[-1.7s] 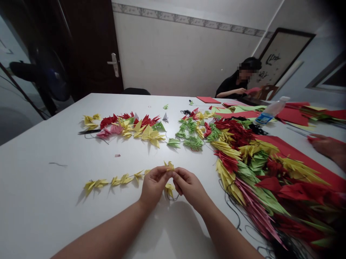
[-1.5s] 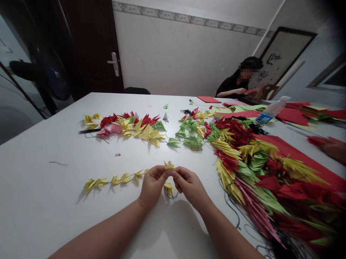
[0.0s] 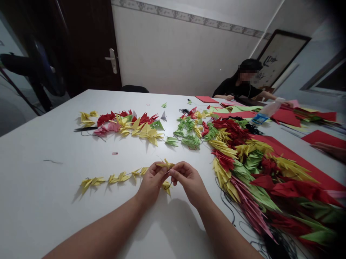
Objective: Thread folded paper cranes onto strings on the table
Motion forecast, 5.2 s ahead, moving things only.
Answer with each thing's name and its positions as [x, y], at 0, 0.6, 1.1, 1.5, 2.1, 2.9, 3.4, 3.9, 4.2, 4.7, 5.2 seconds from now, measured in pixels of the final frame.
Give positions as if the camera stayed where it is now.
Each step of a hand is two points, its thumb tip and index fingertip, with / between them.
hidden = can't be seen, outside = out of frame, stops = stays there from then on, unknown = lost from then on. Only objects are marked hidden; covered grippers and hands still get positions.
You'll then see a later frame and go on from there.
string of yellow paper cranes: [123, 176] [124, 175] [124, 176] [124, 176] [130, 175] [136, 174] [135, 175] [135, 175] [135, 175] [133, 175] [137, 174]
yellow paper crane: [166, 165] [166, 163] [166, 164] [166, 164] [178, 175] [181, 180] [180, 180] [182, 181] [184, 181] [183, 181] [182, 173]
thin metal needle: [168, 168] [163, 162] [166, 164] [166, 164] [176, 163] [196, 159] [214, 152] hidden hidden hidden hidden
left hand: [167, 167]/[165, 168] [166, 166]/[164, 166] [167, 166]/[165, 167] [166, 167]/[164, 167] [177, 180]/[178, 180] [179, 182]/[183, 184] [178, 183]/[181, 184] [176, 182]/[182, 183] [177, 181]/[184, 184] [175, 178]/[182, 169] [116, 184]/[119, 168]
right hand: [169, 170]/[173, 172] [170, 168]/[172, 172] [169, 169]/[170, 173] [169, 169]/[170, 173] [181, 162]/[178, 162] [200, 153]/[200, 154] [214, 152]/[213, 152] [184, 169]/[177, 169] [187, 170]/[186, 179] [185, 178]/[187, 181] [186, 170]/[186, 173]

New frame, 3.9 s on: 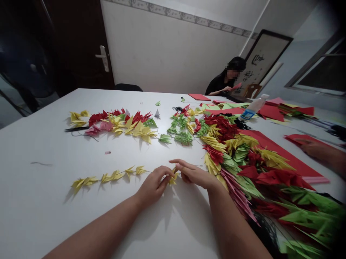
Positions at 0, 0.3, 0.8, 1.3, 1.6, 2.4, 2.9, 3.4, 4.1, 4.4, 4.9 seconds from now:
yellow paper crane: [174, 176] [176, 176] [175, 176] [175, 169] [176, 167] [174, 162] [173, 165] stops
left hand: [169, 177]/[174, 178] [169, 177]/[176, 179] [168, 174]/[175, 165] [109, 183]/[112, 167] [91, 185]/[93, 168] [86, 172]/[87, 160] [85, 175]/[87, 169] [89, 176]/[93, 170] [71, 178]/[78, 171] [80, 184]/[86, 177] [85, 182]/[79, 181]
right hand: [176, 164]/[169, 165] [178, 165]/[179, 174] [177, 173]/[179, 176] [179, 166]/[179, 168] [181, 162]/[183, 165] [185, 153]/[184, 153] stops

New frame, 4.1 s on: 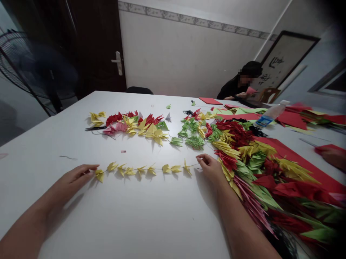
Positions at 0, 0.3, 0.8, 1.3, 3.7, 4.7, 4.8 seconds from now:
string of yellow paper cranes: [143, 170] [144, 171] [143, 172] [143, 172] [145, 177] stops
yellow paper crane: [187, 168] [187, 168] [187, 169] [187, 168] hidden hidden [190, 213]
left hand: [94, 171]/[98, 166] [101, 178]/[105, 172] [105, 176]/[99, 175] [105, 173]/[104, 168] [122, 146]/[124, 148] stops

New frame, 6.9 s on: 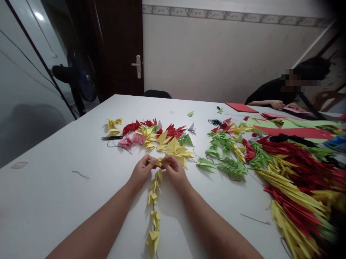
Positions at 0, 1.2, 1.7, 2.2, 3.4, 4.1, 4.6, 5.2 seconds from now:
right hand: [162, 162]/[163, 163] [161, 163]/[163, 166] [161, 164]/[164, 165] [161, 165]/[165, 166] [162, 163]/[164, 168] [161, 162]/[163, 167] [161, 163]/[164, 167] [159, 176]/[160, 175]

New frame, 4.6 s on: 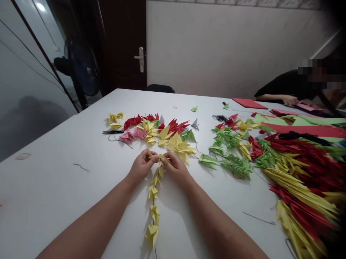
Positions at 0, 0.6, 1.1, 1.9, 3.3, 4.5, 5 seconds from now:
left hand: [159, 155]/[151, 160] [155, 153]/[151, 156] [155, 153]/[151, 155] [161, 162]/[157, 162] [161, 160]/[154, 164] [156, 156]/[152, 160] [155, 156]/[152, 159]
right hand: [162, 158]/[164, 162] [159, 171]/[160, 170] [165, 166]/[163, 166] [162, 162]/[164, 163] [161, 162]/[165, 156] [164, 170]/[165, 169] [161, 170]/[160, 173]

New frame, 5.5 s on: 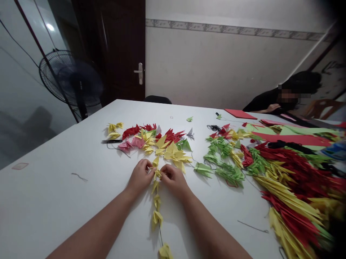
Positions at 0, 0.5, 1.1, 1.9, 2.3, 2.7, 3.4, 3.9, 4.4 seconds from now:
left hand: [153, 168]/[151, 169] [159, 169]/[157, 174] [159, 169]/[154, 172] [159, 170]/[152, 175] [159, 171]/[151, 175] [156, 167]/[151, 172] [155, 166]/[151, 171] [156, 168]/[154, 167] [160, 172]/[157, 175]
right hand: [160, 173]/[160, 176] [161, 169]/[163, 172] [160, 170]/[164, 170] [160, 171]/[163, 166] [160, 170]/[163, 164] [169, 171]/[169, 172] [160, 181]/[158, 183] [162, 174]/[167, 178] [159, 174]/[166, 175]

